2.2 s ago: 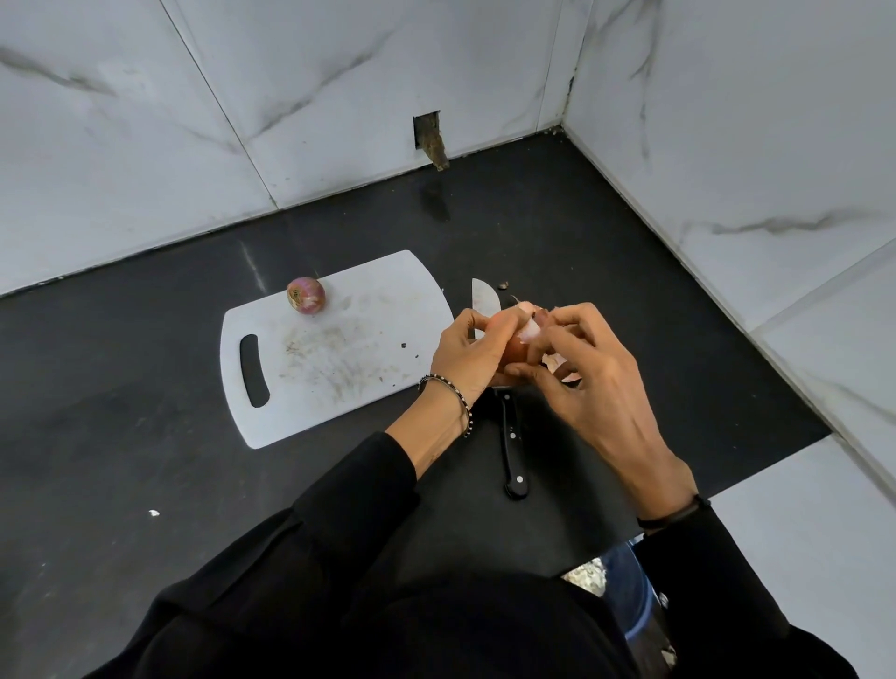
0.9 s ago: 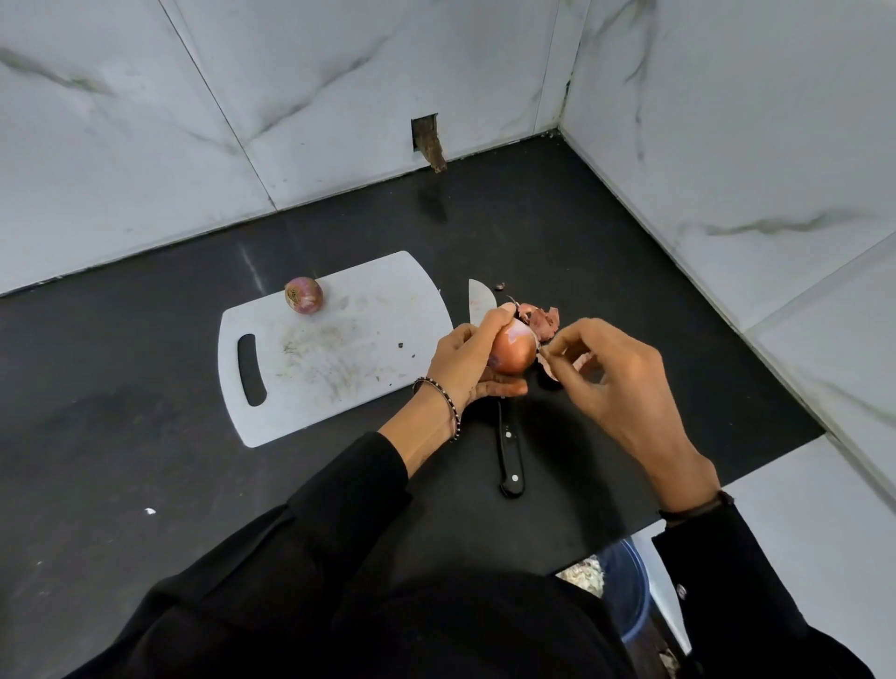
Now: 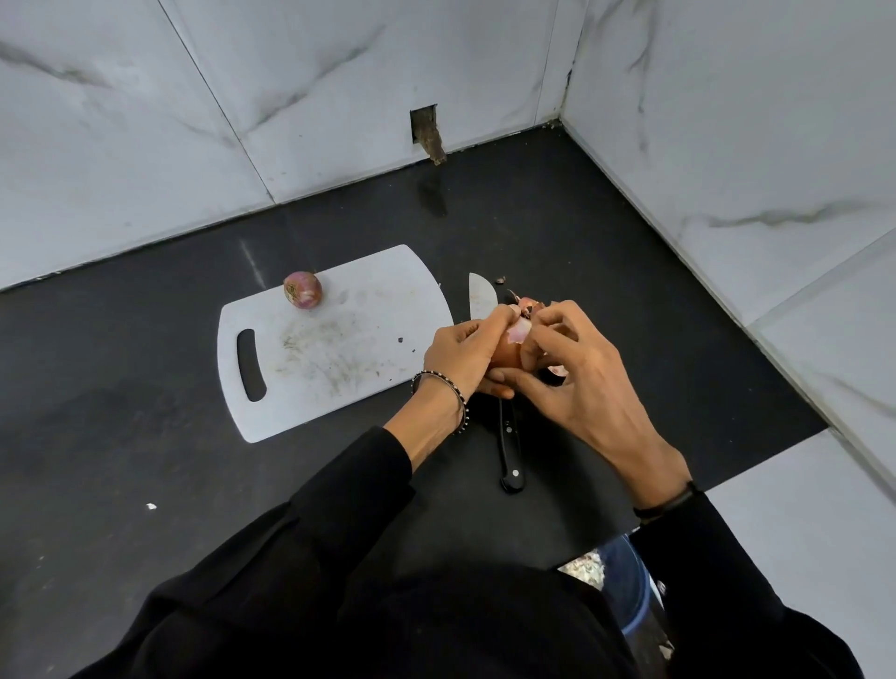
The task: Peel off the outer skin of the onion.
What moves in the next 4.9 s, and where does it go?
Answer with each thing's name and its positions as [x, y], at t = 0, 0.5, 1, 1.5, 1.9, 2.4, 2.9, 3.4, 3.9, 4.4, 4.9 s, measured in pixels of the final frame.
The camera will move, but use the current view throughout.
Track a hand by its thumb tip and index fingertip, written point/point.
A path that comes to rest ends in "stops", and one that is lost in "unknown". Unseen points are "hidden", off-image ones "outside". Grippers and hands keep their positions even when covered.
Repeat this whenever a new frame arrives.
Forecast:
partly peeled orange-pink onion: [510, 344] [502, 347] [489, 345] [501, 338] [499, 345] [500, 344] [503, 345] [498, 347] [492, 355] stops
left hand: [516, 305]/[518, 339] [511, 306]/[508, 335] [497, 306]/[492, 340] [505, 293]/[508, 350] [505, 295]/[503, 354] [508, 293]/[494, 351] [516, 293]/[498, 345] [511, 299]/[489, 353] [508, 306]/[491, 355] [503, 319]/[497, 372] [510, 313]/[505, 375]
right hand: [501, 371]/[533, 365] [525, 355]/[517, 333] [525, 372]/[531, 370] [536, 346]/[537, 330] [492, 378]/[511, 336] [488, 372]/[525, 372] [488, 374]/[512, 336] [484, 377]/[526, 379] [515, 361]/[514, 339] [521, 373]/[530, 368] [511, 373]/[514, 345]

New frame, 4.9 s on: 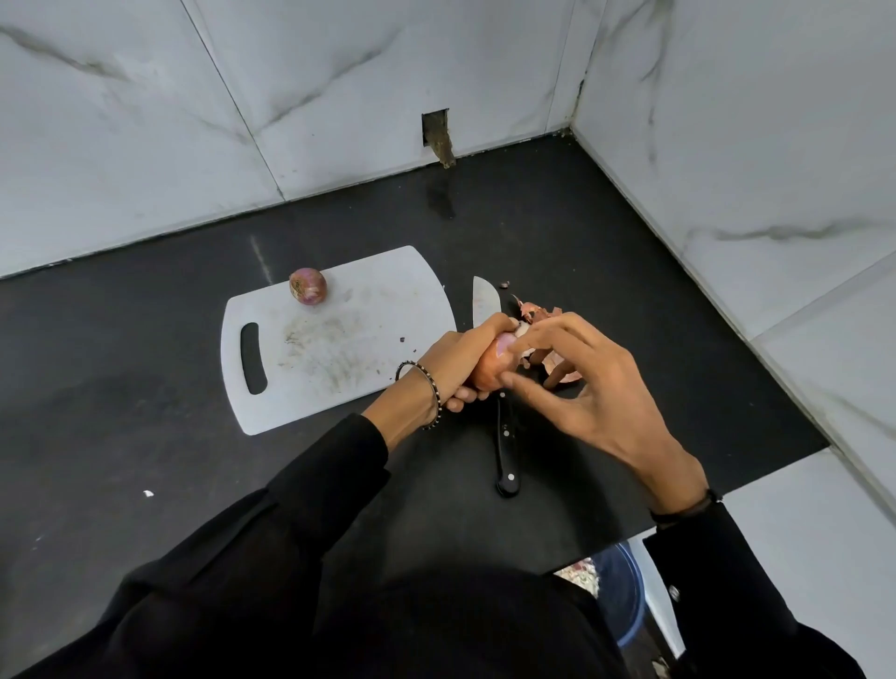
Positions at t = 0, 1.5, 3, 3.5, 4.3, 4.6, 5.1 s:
partly peeled orange-pink onion: [494, 361] [481, 349] [490, 367] [487, 377] [500, 387] [516, 378] [493, 374]
left hand: [511, 317]/[504, 378] [491, 312]/[506, 371] [503, 326]/[519, 390] [500, 338]/[515, 396] [517, 324]/[522, 385] [531, 393]/[524, 377] [516, 398]/[507, 350]
right hand: [509, 376]/[514, 348] [541, 369]/[534, 364] [521, 368]/[516, 350] [532, 366]/[524, 360] [531, 371]/[522, 356] [555, 372]/[544, 356] [533, 409]/[531, 362]

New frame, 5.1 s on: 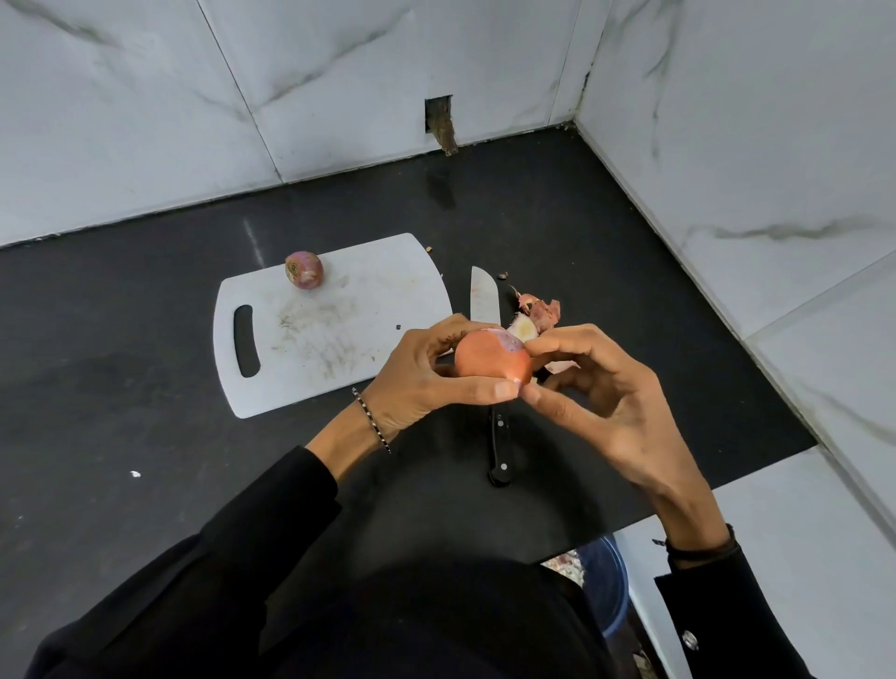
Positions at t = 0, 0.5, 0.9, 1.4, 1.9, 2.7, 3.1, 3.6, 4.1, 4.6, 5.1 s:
partly peeled orange-pink onion: [491, 361] [487, 375] [474, 367] [470, 381] [472, 375] [482, 354] [483, 355] [485, 356] [484, 348] [481, 361] [467, 339]
left hand: [514, 385]/[506, 338] [509, 387]/[519, 345] [489, 378]/[508, 338] [484, 375]/[503, 353] [489, 381]/[493, 365] [499, 363]/[508, 309] [500, 374]/[510, 308] [503, 377]/[510, 314] [505, 371]/[509, 310] [495, 386]/[498, 331] [477, 340]/[473, 318]
right hand: [530, 397]/[529, 350] [501, 424]/[519, 367] [504, 408]/[515, 356] [516, 386]/[505, 365] [507, 394]/[513, 390] [527, 367]/[531, 343] [490, 403]/[515, 357] [488, 399]/[515, 363] [518, 378]/[521, 342] [512, 376]/[517, 370] [518, 394]/[527, 390]

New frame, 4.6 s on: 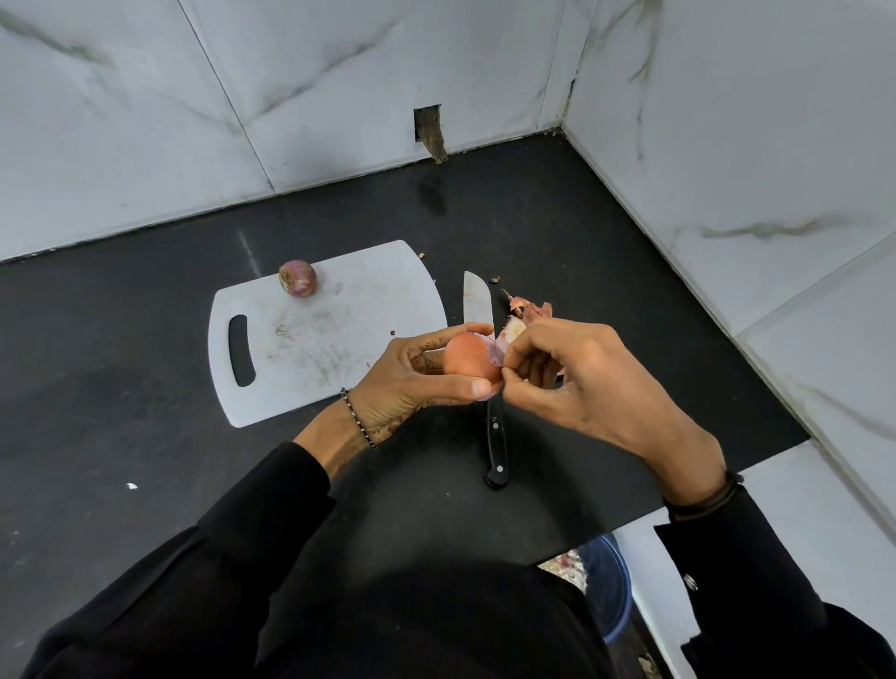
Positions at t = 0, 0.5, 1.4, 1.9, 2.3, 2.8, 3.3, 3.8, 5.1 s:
partly peeled orange-pink onion: [473, 364] [459, 342] [487, 350] [479, 354] [478, 343] [479, 349] [474, 336] [476, 351] [492, 350]
left hand: [488, 388]/[490, 334] [468, 342]/[465, 321] [490, 341]/[495, 340] [486, 354]/[500, 362] [482, 340]/[491, 342] [490, 345]/[502, 347] [486, 339]/[495, 337] [481, 300]/[497, 341] [500, 306]/[501, 351]
right hand: [504, 377]/[508, 371] [511, 396]/[520, 391] [488, 390]/[503, 341] [477, 391]/[502, 374] [473, 387]/[507, 336] [484, 386]/[499, 346] [483, 375]/[503, 363] [466, 393]/[489, 343] [477, 385]/[506, 337]

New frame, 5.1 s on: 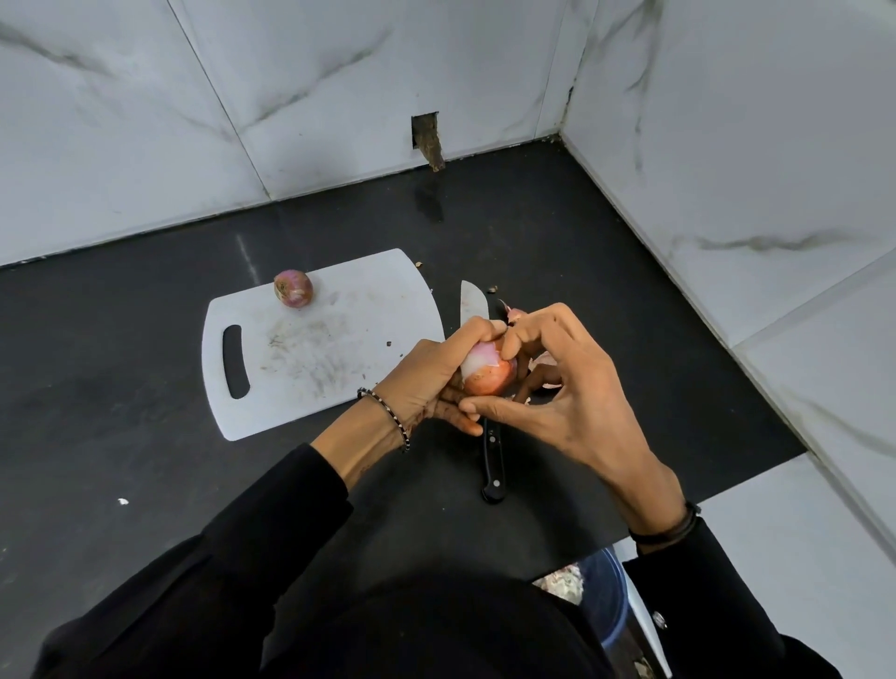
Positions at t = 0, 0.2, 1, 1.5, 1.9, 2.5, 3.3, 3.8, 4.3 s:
partly peeled orange-pink onion: [489, 367] [492, 360] [480, 364] [481, 361] [473, 362] [485, 360] [495, 360] [499, 351] [496, 353]
left hand: [497, 322]/[498, 366] [504, 318]/[502, 372] [495, 319]/[487, 376] [489, 319]/[494, 387] [480, 323]/[500, 383] [493, 312]/[514, 377] [497, 318]/[510, 377] [499, 309]/[515, 349] [496, 310]/[514, 353]
right hand: [473, 404]/[503, 355] [482, 397]/[522, 376] [505, 367]/[502, 352] [509, 380]/[510, 377] [530, 372]/[517, 364] [510, 370]/[512, 349] [473, 386]/[506, 359] [484, 383]/[525, 344] [480, 386]/[509, 345]

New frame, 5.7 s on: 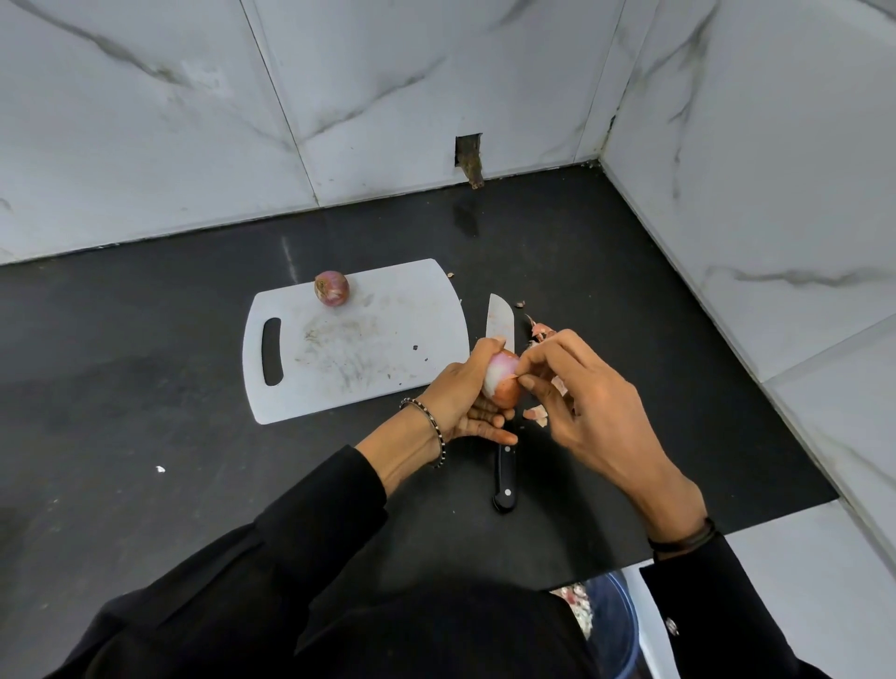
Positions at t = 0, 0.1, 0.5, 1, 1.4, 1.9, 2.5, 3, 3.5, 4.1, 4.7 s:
left hand: [505, 334]/[514, 403] [505, 337]/[517, 406] [507, 353]/[523, 413] [487, 345]/[513, 401] [494, 339]/[502, 384] [508, 336]/[523, 382] [516, 341]/[506, 406] [520, 350]/[496, 410] [510, 325]/[516, 392] [500, 325]/[517, 371] [510, 325]/[503, 385]
right hand: [533, 379]/[522, 371] [534, 385]/[524, 376] [537, 395]/[524, 389] [531, 410]/[516, 395] [559, 382]/[556, 372] [515, 393]/[524, 360] [484, 411]/[513, 374] [481, 412]/[512, 382] [491, 407]/[537, 352] [472, 407]/[515, 363] [480, 404]/[530, 368]

